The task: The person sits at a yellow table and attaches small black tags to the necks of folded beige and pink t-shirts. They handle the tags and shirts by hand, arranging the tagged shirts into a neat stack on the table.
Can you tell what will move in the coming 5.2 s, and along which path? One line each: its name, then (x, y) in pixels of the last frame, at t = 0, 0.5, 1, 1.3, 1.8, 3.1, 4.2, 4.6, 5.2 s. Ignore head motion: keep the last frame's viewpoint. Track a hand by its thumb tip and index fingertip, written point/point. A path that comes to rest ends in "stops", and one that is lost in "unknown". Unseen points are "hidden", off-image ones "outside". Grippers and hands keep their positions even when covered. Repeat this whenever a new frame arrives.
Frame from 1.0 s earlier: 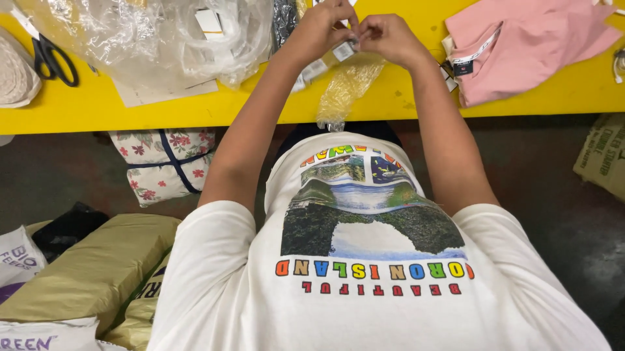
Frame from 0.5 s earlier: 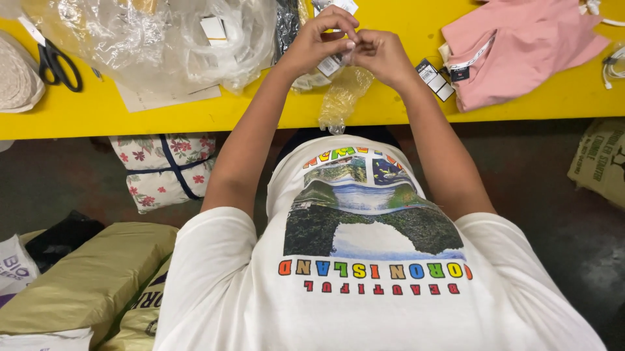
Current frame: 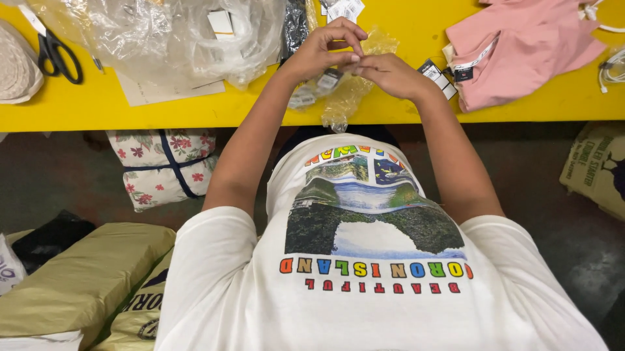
small clear plastic wrapper: (330, 80) (367, 47) (407, 43) (418, 121) (386, 122) (363, 111) (338, 102) (314, 118) (300, 109)
small black and white barcode tags: (328, 81) (354, 51) hidden hidden hidden hidden hidden (294, 87) (263, 84)
left hand: (359, 56)/(360, 55) (325, 30)/(334, 4) (398, 63)/(402, 27) (388, 145)/(403, 132) (392, 161)/(393, 82) (363, 112)/(364, 108) (331, 89)/(331, 78) (307, 90)/(295, 80) (298, 91)/(301, 75)
right hand: (357, 69)/(346, 71) (378, 44)/(385, 51) (385, 64)/(400, 51) (386, 120)/(385, 123) (383, 117)/(381, 112) (360, 114)/(375, 106) (345, 116)/(352, 101) (334, 102)/(320, 98) (307, 67)/(316, 68)

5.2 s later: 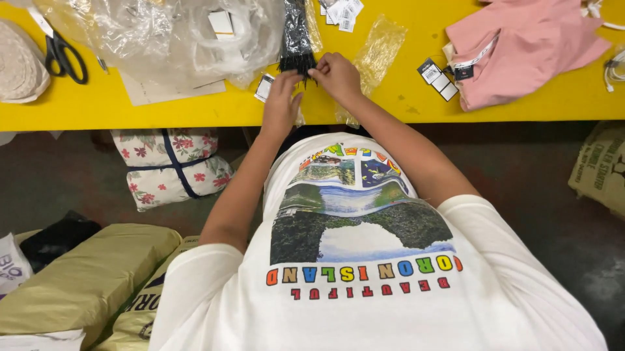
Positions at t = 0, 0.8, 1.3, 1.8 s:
thin black tag string: hidden (315, 73) (333, 84) (351, 105)
left hand: (300, 93)/(302, 78) (309, 67)/(317, 60) (303, 65)/(317, 56) (316, 59)/(323, 43)
right hand: (308, 70)/(318, 71) (314, 77)/(317, 85) (349, 103)/(352, 108) (355, 109)/(354, 107)

